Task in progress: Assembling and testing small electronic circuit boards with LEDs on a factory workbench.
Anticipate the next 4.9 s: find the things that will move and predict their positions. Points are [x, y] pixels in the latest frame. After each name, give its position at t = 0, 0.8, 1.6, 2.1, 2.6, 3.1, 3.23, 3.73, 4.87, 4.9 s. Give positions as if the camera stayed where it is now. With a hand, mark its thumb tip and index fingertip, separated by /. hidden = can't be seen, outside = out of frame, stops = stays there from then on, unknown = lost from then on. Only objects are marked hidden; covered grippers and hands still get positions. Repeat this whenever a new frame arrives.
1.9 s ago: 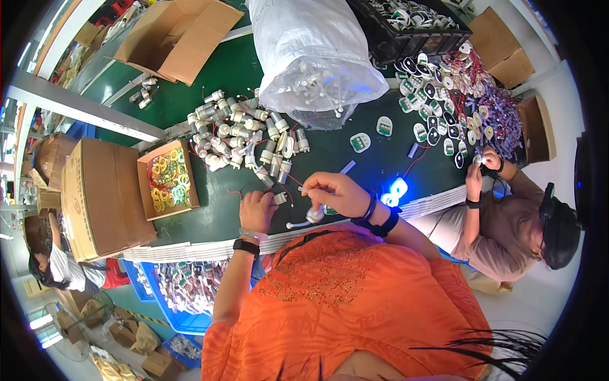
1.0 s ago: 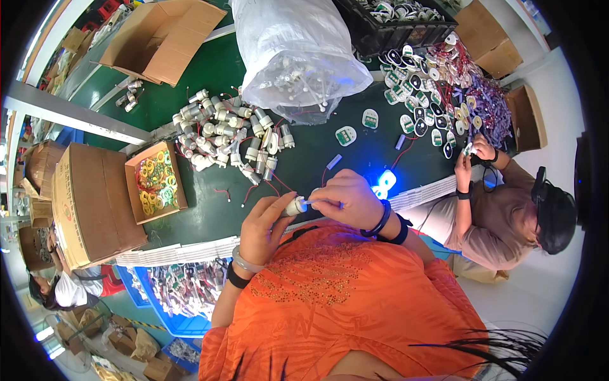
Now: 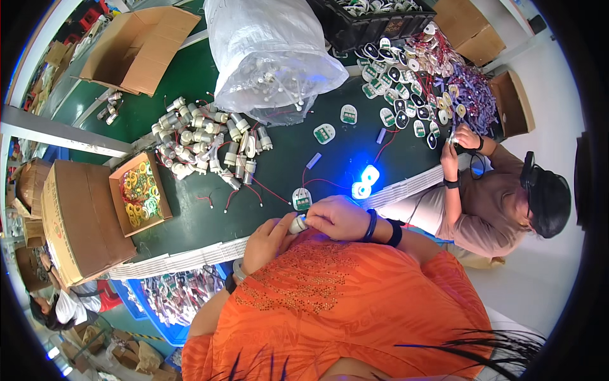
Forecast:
white and grey pump motor: [298, 224] [307, 203] [321, 202] [319, 214] hidden hidden hidden hidden hidden hidden
green circuit board in white oval housing: [302, 199] hidden [303, 200] [305, 196] [294, 186] [286, 179] [276, 178] [284, 195] stops
white plastic nozzle with tube: [308, 206] [325, 199] [305, 218] hidden hidden hidden hidden hidden [293, 216] [293, 217]
left hand: [294, 236]/[292, 214] [299, 216]/[305, 197] [291, 206]/[291, 200] [296, 195]/[299, 187] [306, 196]/[296, 186] [288, 186]/[284, 170] [279, 182]/[277, 164] [287, 199]/[288, 199] [277, 200]/[273, 183] [278, 201]/[274, 185]
right hand: [309, 224]/[313, 223] [313, 214]/[310, 188] [314, 212]/[311, 198] [313, 199]/[309, 199] [317, 195]/[313, 196] [313, 194]/[311, 196] [314, 191]/[310, 191] [300, 204]/[294, 197] stops

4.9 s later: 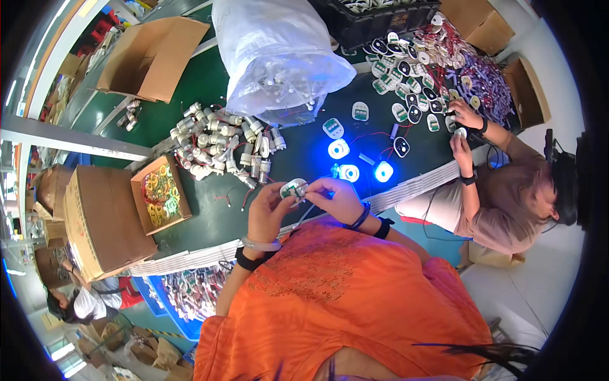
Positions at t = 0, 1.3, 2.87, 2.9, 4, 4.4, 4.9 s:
green circuit board in white oval housing: [294, 190] [301, 193] [303, 170] [303, 170] [281, 174] stops
round blue LED ring: [348, 172] [348, 172] [317, 183] [318, 183] [296, 198] stops
left hand: [290, 198]/[287, 183] [298, 202]/[299, 191] [294, 182]/[297, 167] [293, 184]/[296, 167] [269, 179]/[270, 162] stops
right hand: [309, 198]/[307, 194] [312, 198]/[312, 194] [314, 209]/[311, 197] [312, 206]/[308, 200] [282, 209]/[272, 187] [284, 216]/[279, 201] [285, 216]/[280, 202]

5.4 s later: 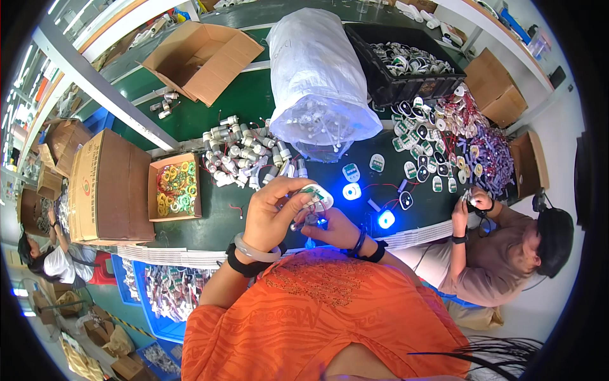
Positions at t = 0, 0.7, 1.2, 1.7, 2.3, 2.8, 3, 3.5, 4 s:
green circuit board in white oval housing: [316, 197] [310, 196] [190, 245] [138, 317] hidden hidden hidden hidden hidden
round blue LED ring: [322, 222] [271, 226] [232, 227] hidden hidden hidden hidden hidden hidden
left hand: [306, 197]/[308, 183] [308, 212]/[314, 215] [192, 260]/[209, 265] [141, 321]/[144, 323] [165, 281]/[163, 281] [193, 331]/[190, 329] [228, 359]/[226, 357] [239, 375]/[240, 371] [222, 375]/[224, 373]
right hand: [303, 232]/[300, 221] [297, 240]/[300, 224] [312, 228]/[307, 221] [300, 242]/[297, 240] [306, 255]/[306, 252] [334, 278]/[332, 273] [347, 292]/[346, 287] [297, 303]/[298, 302] [256, 253]/[263, 256]

